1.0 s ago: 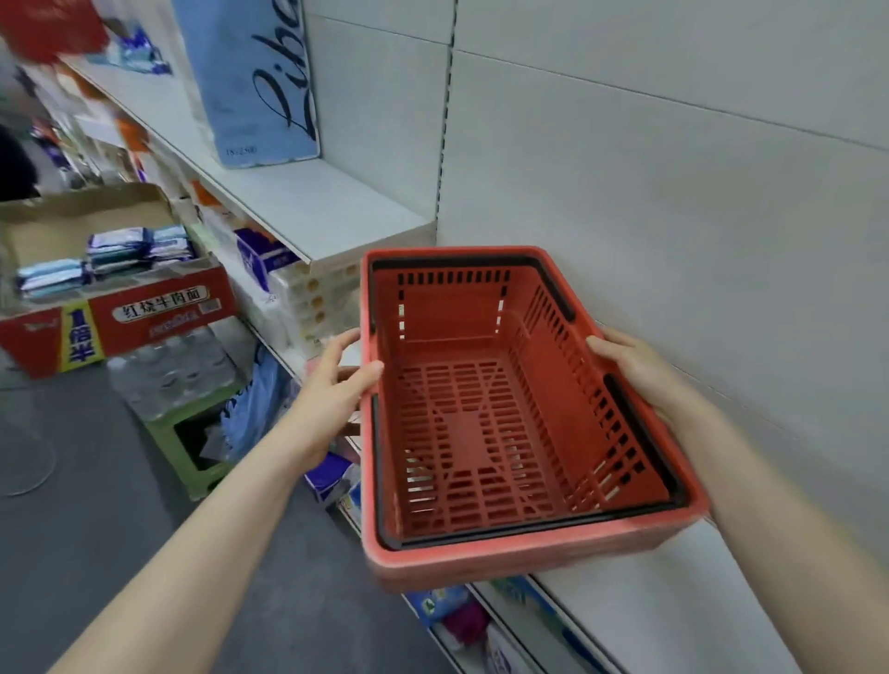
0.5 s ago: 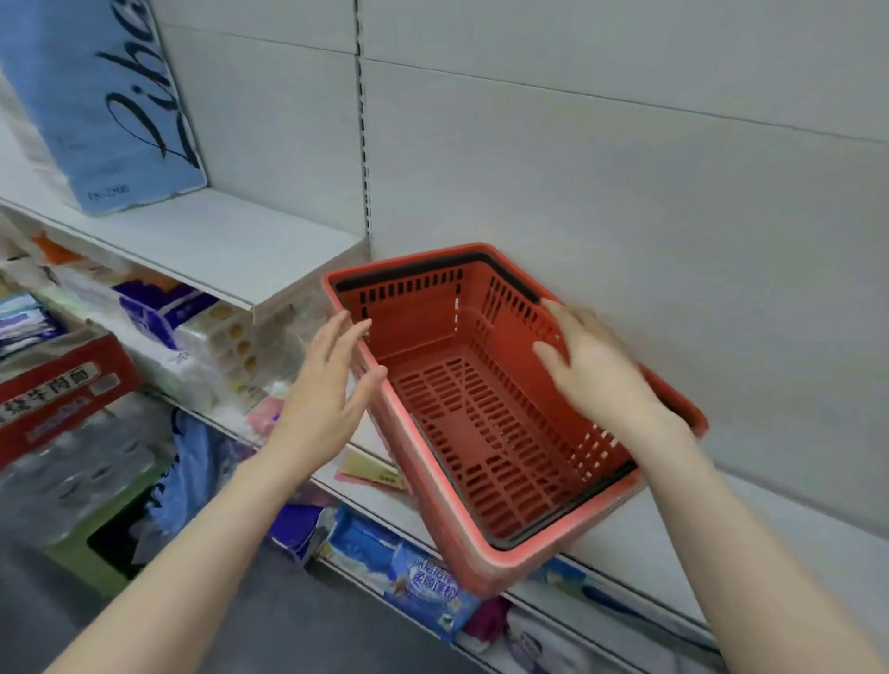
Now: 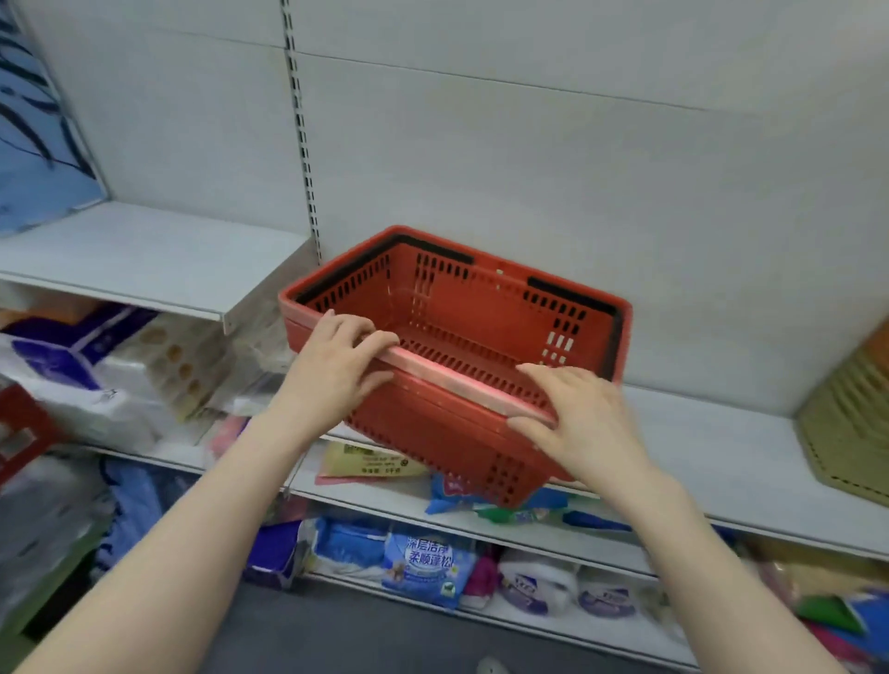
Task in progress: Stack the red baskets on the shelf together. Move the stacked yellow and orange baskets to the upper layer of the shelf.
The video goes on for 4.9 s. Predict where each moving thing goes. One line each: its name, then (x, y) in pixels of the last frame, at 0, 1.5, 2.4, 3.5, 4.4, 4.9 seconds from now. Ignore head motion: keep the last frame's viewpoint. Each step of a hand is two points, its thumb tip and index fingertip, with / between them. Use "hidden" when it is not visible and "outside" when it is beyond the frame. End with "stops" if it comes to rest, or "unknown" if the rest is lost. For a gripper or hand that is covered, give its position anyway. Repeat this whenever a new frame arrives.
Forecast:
red shopping basket with black handles: (458, 354) (470, 331) stops
stack of orange and yellow baskets: (854, 417) (854, 417) outside outside (654, 96) (346, 44)
left hand: (390, 375)/(384, 343) (847, 505)/(857, 464) outside outside (522, 161)/(436, 50) (253, 103)/(176, 23)
right hand: (507, 423)/(521, 371) outside outside outside (784, 154)/(817, 108) (451, 95)/(491, 58)

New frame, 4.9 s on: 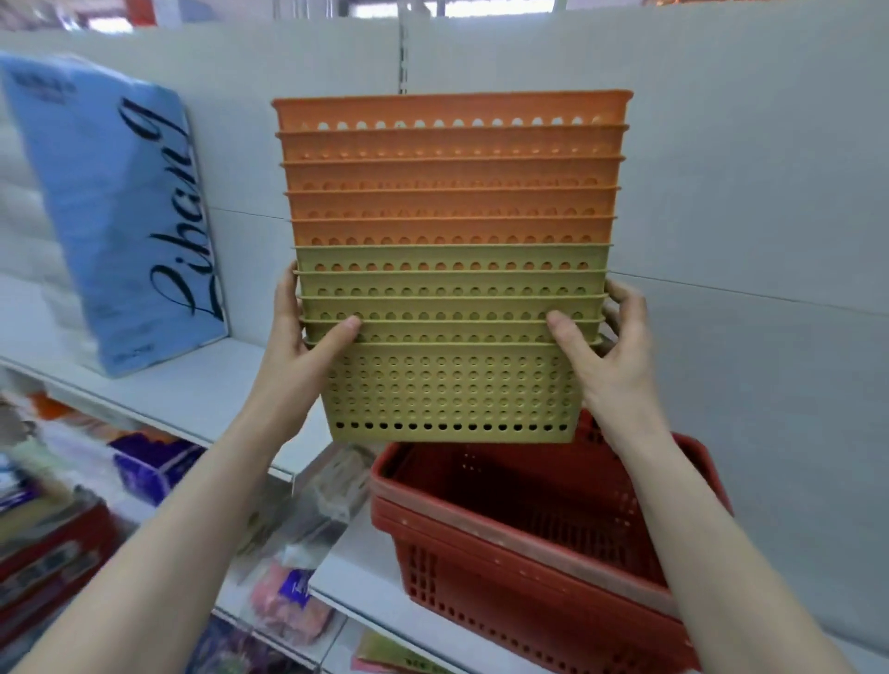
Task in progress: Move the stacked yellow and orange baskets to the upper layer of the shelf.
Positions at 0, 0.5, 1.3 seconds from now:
stack of orange and yellow baskets: (453, 271) (302, 293) (296, 302)
left hand: (362, 318)/(312, 255) (227, 334)/(208, 287) (240, 324)/(225, 286)
right hand: (552, 315)/(593, 279) (353, 354)/(396, 316) (318, 360)/(370, 333)

